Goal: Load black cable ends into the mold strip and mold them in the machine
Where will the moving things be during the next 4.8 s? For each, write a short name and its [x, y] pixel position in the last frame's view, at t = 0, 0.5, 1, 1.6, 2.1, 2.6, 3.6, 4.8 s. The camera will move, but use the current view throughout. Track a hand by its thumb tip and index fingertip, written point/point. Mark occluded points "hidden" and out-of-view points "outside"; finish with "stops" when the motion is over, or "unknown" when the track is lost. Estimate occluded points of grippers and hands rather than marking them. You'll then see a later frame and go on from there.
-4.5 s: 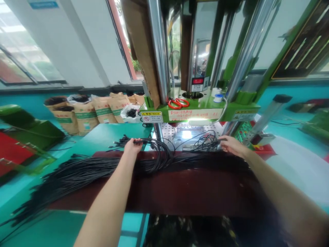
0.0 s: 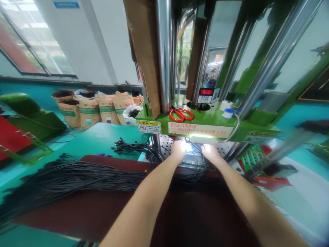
left hand: [185, 145]/[184, 142] [189, 143]/[187, 143] [187, 141]/[187, 141] [191, 143]/[191, 143] [191, 140]/[190, 141] [194, 147]/[191, 139] [195, 147]/[192, 139] [190, 147]/[187, 138]
right hand: [200, 145]/[201, 145] [200, 140]/[197, 139] [198, 140]/[194, 140] [195, 141]/[193, 144] unknown

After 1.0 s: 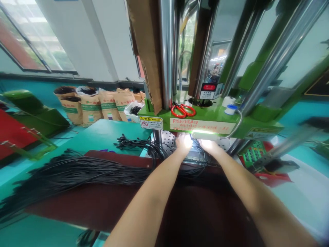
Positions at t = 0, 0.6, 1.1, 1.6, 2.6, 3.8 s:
left hand: [189, 138]/[189, 138] [193, 140]/[193, 140] [192, 137]/[192, 138] [196, 144]/[192, 136] [196, 144]/[194, 137] [192, 144]/[189, 135]

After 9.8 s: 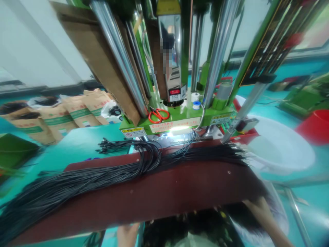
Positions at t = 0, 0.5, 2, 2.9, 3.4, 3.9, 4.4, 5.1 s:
bunch of black cables with metal plugs: hidden hidden [218, 141] [206, 183] [205, 193] [212, 171] [202, 155] [221, 184]
left hand: [139, 213]/[135, 214] [136, 224]/[130, 221] [202, 151]/[200, 155] [187, 198]/[184, 215] [202, 232]/[205, 225] [222, 179]/[220, 175] [214, 151]/[207, 154] [236, 176]/[235, 185]
right hand: [240, 192]/[240, 183] [242, 195]/[241, 186] [275, 189]/[265, 180] [227, 184]/[211, 165] [201, 184]/[192, 186] [215, 170]/[204, 168] [239, 153]/[242, 163] [221, 166]/[205, 161]

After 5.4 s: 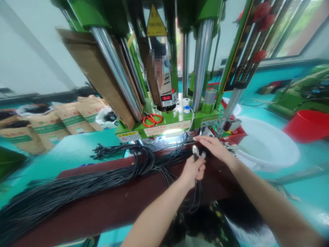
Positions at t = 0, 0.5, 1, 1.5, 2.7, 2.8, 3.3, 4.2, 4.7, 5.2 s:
metal mold strip: [193, 140] [195, 143] [208, 151] [211, 150] [208, 155] [207, 154] [209, 155] [205, 156] stops
bunch of black cables with metal plugs: [198, 163] [195, 164] [201, 169] [206, 171] [204, 169] [204, 170] [193, 164] [199, 167] [198, 167] [195, 167]
left hand: [207, 156]/[204, 162] [201, 154]/[199, 161] [212, 166]/[208, 171] [217, 171]/[212, 176] [214, 168]/[210, 175] [213, 168]/[210, 175] [201, 159]/[202, 162] [205, 163]/[205, 171] [204, 162]/[205, 170] [203, 159]/[201, 162]
right hand: [201, 141]/[195, 140] [203, 144]/[199, 144] [219, 165]/[216, 167] [221, 165]/[214, 162] [218, 168]/[213, 161] [218, 168]/[213, 161] [218, 168]/[213, 161] [216, 170]/[211, 163] stops

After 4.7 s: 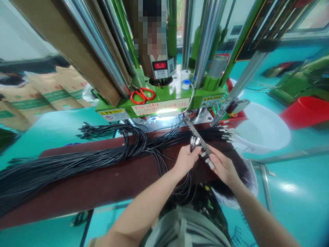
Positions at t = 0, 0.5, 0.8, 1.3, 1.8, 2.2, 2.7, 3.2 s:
bunch of black cables with metal plugs: [194, 150] [191, 150] [188, 149] [188, 148] [183, 146] [186, 148] stops
left hand: [200, 145]/[200, 153] [200, 143]/[198, 145] [196, 143]/[193, 147] [196, 145]/[192, 149] [187, 134]/[186, 139] [194, 139]/[189, 144] [189, 135]/[187, 141] [189, 135]/[185, 145]

